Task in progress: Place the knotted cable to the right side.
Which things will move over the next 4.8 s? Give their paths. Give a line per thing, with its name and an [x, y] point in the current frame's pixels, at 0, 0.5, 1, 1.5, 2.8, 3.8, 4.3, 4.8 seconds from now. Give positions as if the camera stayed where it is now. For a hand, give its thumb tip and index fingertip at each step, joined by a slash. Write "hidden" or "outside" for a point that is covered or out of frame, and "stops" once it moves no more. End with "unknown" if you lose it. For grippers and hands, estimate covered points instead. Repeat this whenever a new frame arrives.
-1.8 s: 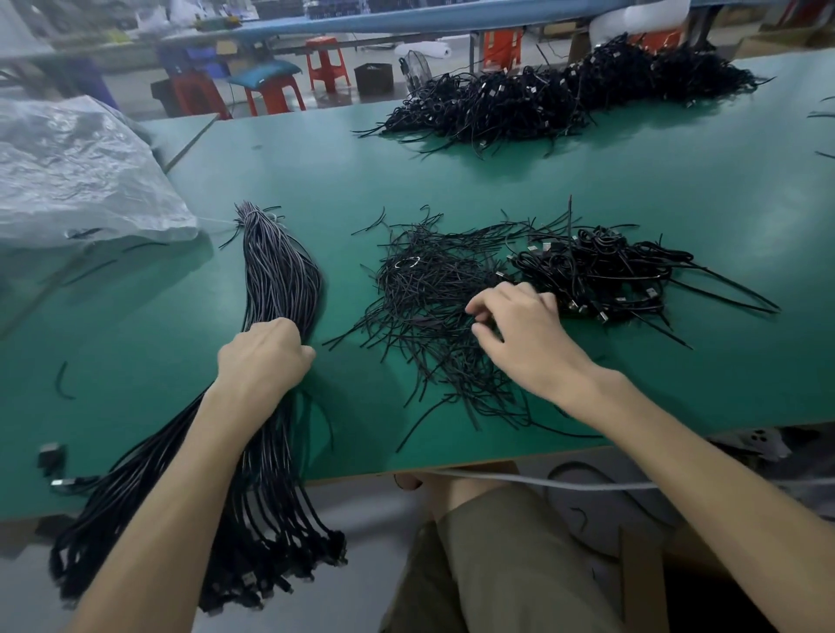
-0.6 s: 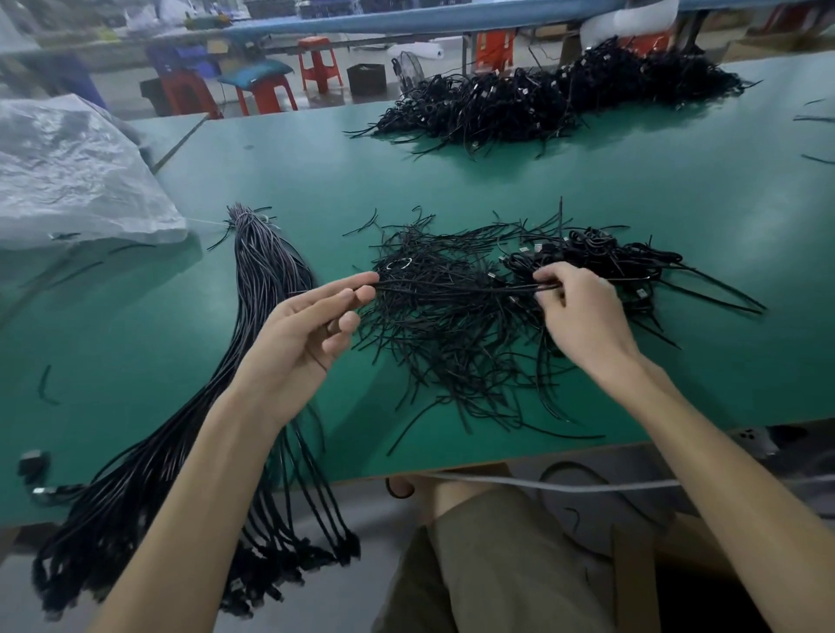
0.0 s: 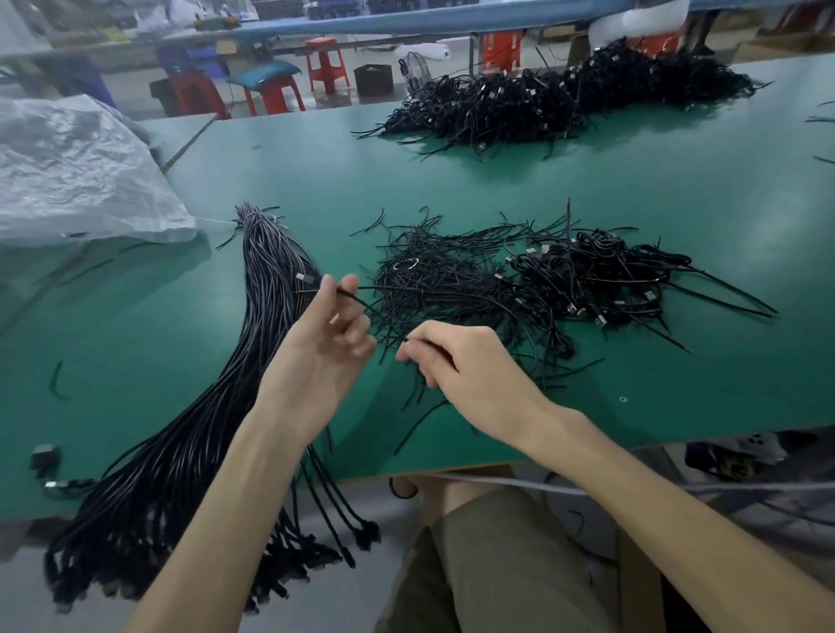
black USB cable: [389, 326] [421, 359] [401, 322] [450, 351] [401, 345] [381, 348] [369, 360] [386, 384]
left hand: [337, 278]/[361, 286] [411, 328]/[401, 403] [397, 305]/[436, 302] [454, 361]/[448, 438] [387, 308]/[436, 311] [356, 307]/[369, 332] [379, 361]/[415, 368] [394, 389]/[377, 395]
right hand: [411, 343]/[405, 360] [433, 320]/[463, 376] [427, 289]/[420, 289] [459, 292]/[454, 289] [417, 308]/[418, 292] [378, 366]/[386, 354] [383, 395]/[380, 376] [391, 400]/[399, 400]

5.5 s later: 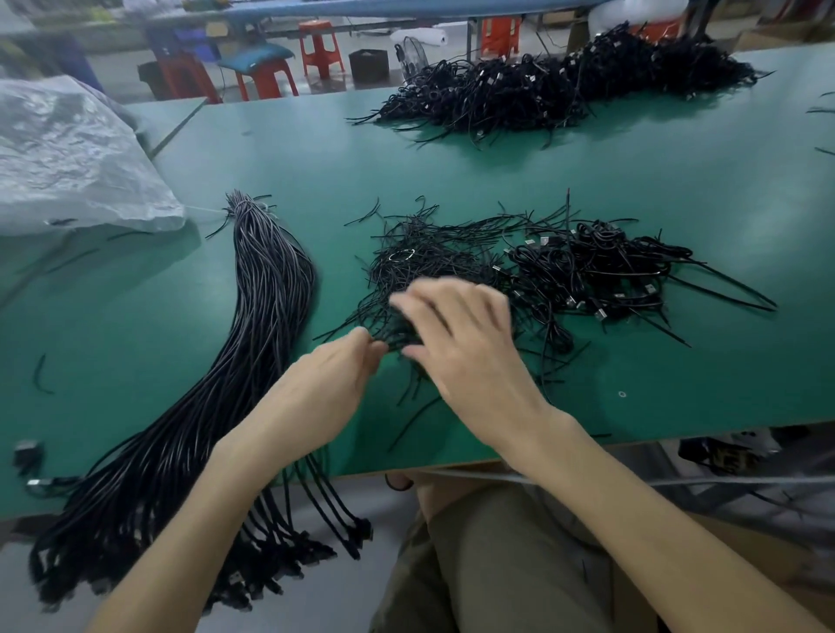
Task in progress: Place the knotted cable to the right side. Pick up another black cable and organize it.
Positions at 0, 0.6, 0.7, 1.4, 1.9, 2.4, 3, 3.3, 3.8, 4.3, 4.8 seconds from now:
black USB cable: [381, 348] [350, 285] [351, 285] [355, 287] [370, 288] [377, 295] [413, 313] [410, 317] [396, 319] [384, 325] [388, 318]
black twist tie: hidden hidden hidden [435, 292] [409, 300] [391, 314] [400, 326] [402, 335] [395, 332] stops
left hand: [382, 342]/[363, 368] [347, 290]/[363, 316] [349, 291]/[365, 317] [354, 291]/[371, 318] [366, 294]/[376, 324] [366, 293]/[381, 325] [410, 317]/[391, 354] [403, 314]/[392, 350] [391, 301]/[375, 341] [390, 317]/[378, 354] [388, 305]/[376, 343]
right hand: [414, 344]/[407, 302] [432, 349]/[439, 348] [431, 345]/[438, 343] [436, 289]/[445, 295] [419, 298]/[428, 291] [404, 311]/[417, 306] [382, 336]/[379, 308] [399, 340]/[411, 324] [390, 334]/[421, 340] [395, 343]/[410, 363] [399, 338]/[398, 372]

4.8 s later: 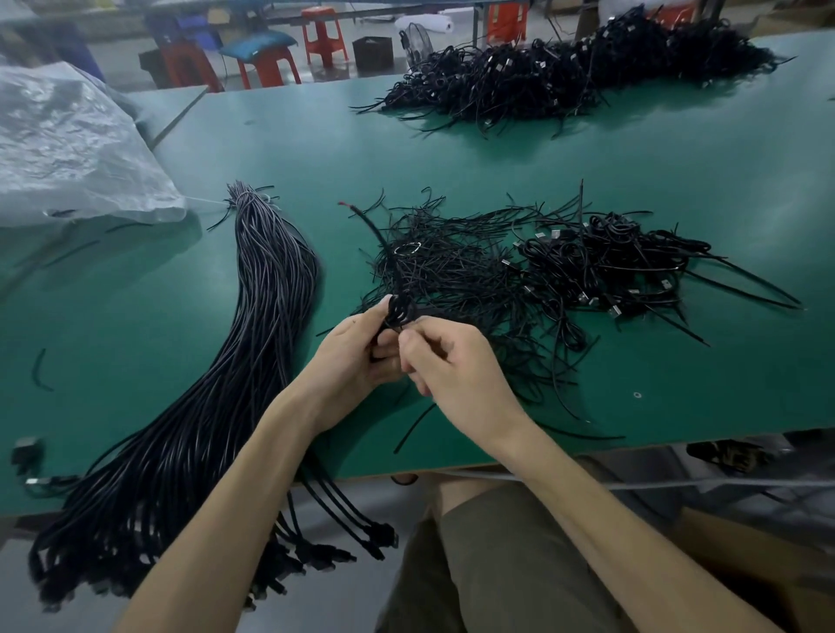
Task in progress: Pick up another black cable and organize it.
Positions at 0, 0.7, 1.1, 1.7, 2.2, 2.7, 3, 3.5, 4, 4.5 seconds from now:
black USB cable: [395, 315] [393, 325] [394, 351] [420, 357] [397, 336] [384, 326] [376, 351] [399, 348] [411, 363] [406, 337]
black twist tie: [401, 328] [403, 341] [411, 346] [432, 353] [414, 338] [404, 332] [406, 346] [421, 328] [419, 349] [417, 332]
left hand: [394, 301]/[383, 341] [409, 342]/[410, 328] [413, 301]/[405, 365] [432, 351]/[446, 358] [418, 339]/[419, 333] [400, 331]/[407, 329] [403, 360]/[389, 344] [423, 355]/[413, 333] [423, 336]/[435, 368] [418, 333]/[418, 324]
right hand: [406, 335]/[406, 371] [411, 347]/[427, 379] [419, 356]/[444, 373] [437, 356]/[452, 387] [424, 344]/[438, 378] [415, 336]/[436, 365] [413, 345]/[441, 368] [427, 329]/[454, 358] [426, 347]/[446, 375] [425, 337]/[444, 361]

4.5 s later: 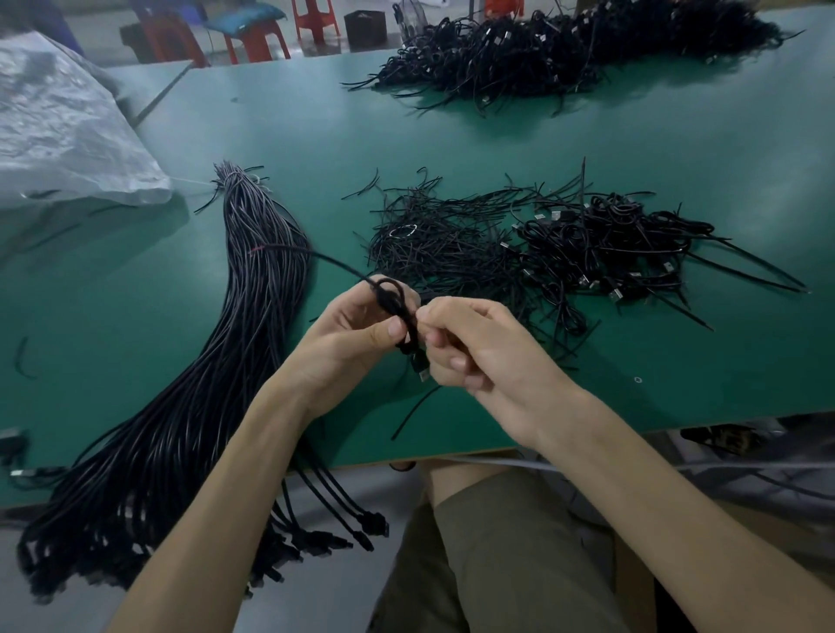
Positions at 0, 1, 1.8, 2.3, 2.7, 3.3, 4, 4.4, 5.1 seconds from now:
black USB cable: [402, 322] [410, 320] [410, 324] [414, 324] [421, 322] [416, 331] [408, 335] [407, 335] [432, 310]
black twist tie: [414, 317] [416, 316] [413, 324] [416, 324] [422, 326] [421, 330] [416, 332] [416, 335] [440, 311]
left hand: [414, 317]/[414, 308] [415, 307]/[424, 301] [409, 310]/[416, 301] [416, 309]/[421, 303] [415, 320]/[429, 298] [423, 322]/[423, 313] [416, 324]/[429, 308] [413, 322]/[412, 316] [411, 308]/[429, 286]
right hand: [421, 322]/[441, 347] [402, 343]/[419, 307] [407, 344]/[422, 329] [412, 338]/[418, 340] [421, 338]/[420, 341] [423, 334]/[435, 313] [427, 333]/[434, 340] [423, 335]/[435, 347] [446, 308]/[457, 324]

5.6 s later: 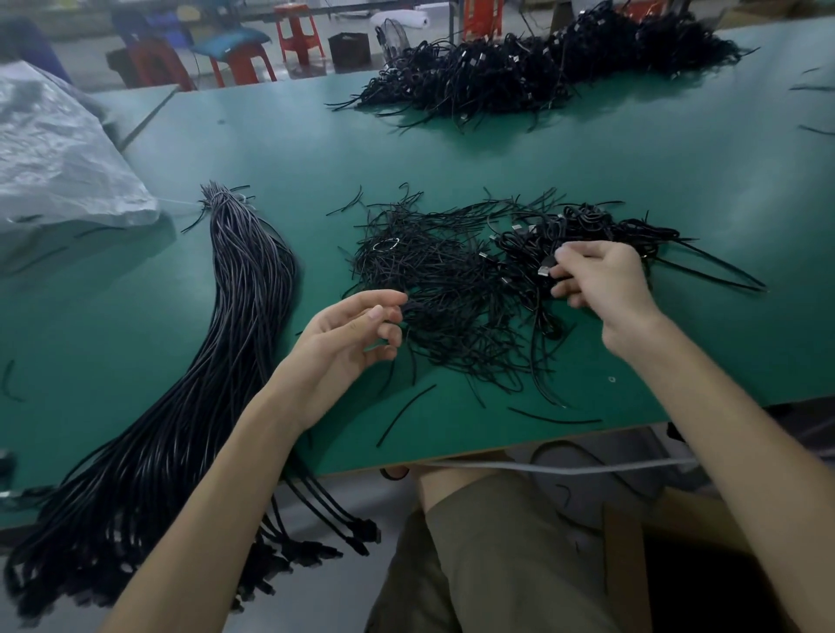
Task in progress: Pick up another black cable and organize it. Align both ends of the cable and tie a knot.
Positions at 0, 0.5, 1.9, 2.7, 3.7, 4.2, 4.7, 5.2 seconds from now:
black USB cable: hidden hidden hidden hidden [391, 297] [461, 282] [463, 250] [423, 288]
left hand: [383, 316]/[405, 304] [384, 316]/[406, 305] [271, 330]/[244, 314] [245, 311]/[244, 324] [442, 322]/[445, 351] [393, 310]/[413, 335] [318, 289]/[339, 267] [385, 317]/[410, 291]
right hand: [563, 251]/[561, 248] [517, 276]/[518, 251] [489, 306]/[488, 282] [493, 307]/[492, 284] [465, 330]/[415, 277] [564, 243]/[531, 230] [557, 275]/[560, 245] [421, 306]/[428, 290]

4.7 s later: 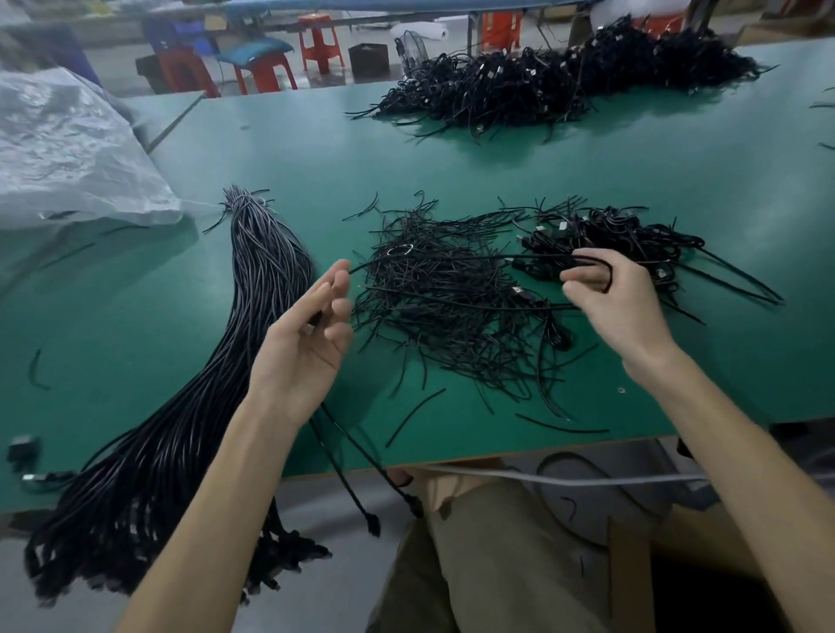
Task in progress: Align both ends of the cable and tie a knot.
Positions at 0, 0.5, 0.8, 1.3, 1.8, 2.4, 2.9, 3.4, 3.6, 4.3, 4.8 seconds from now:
black USB cable: [476, 257] [435, 293] [404, 322] [406, 360] [434, 325] [458, 340] [370, 330] [419, 340] [405, 337] [387, 346] [411, 356]
left hand: [334, 290]/[354, 270] [397, 320]/[423, 296] [342, 294]/[369, 277] [336, 269]/[351, 323] [436, 321]/[470, 318] [462, 364]/[477, 404] [317, 260]/[310, 280] [410, 301]/[455, 308] [388, 296]/[431, 285] [386, 311]/[412, 342] [397, 349]/[400, 369]
right hand: [569, 285]/[572, 255] [433, 311]/[441, 296] [428, 330]/[432, 365] [422, 342]/[456, 394] [445, 280]/[477, 350] [469, 256]/[468, 321] [466, 302]/[460, 289] [439, 295]/[437, 277] [419, 314]/[433, 283] [385, 368]/[383, 342] [402, 378]/[414, 353]

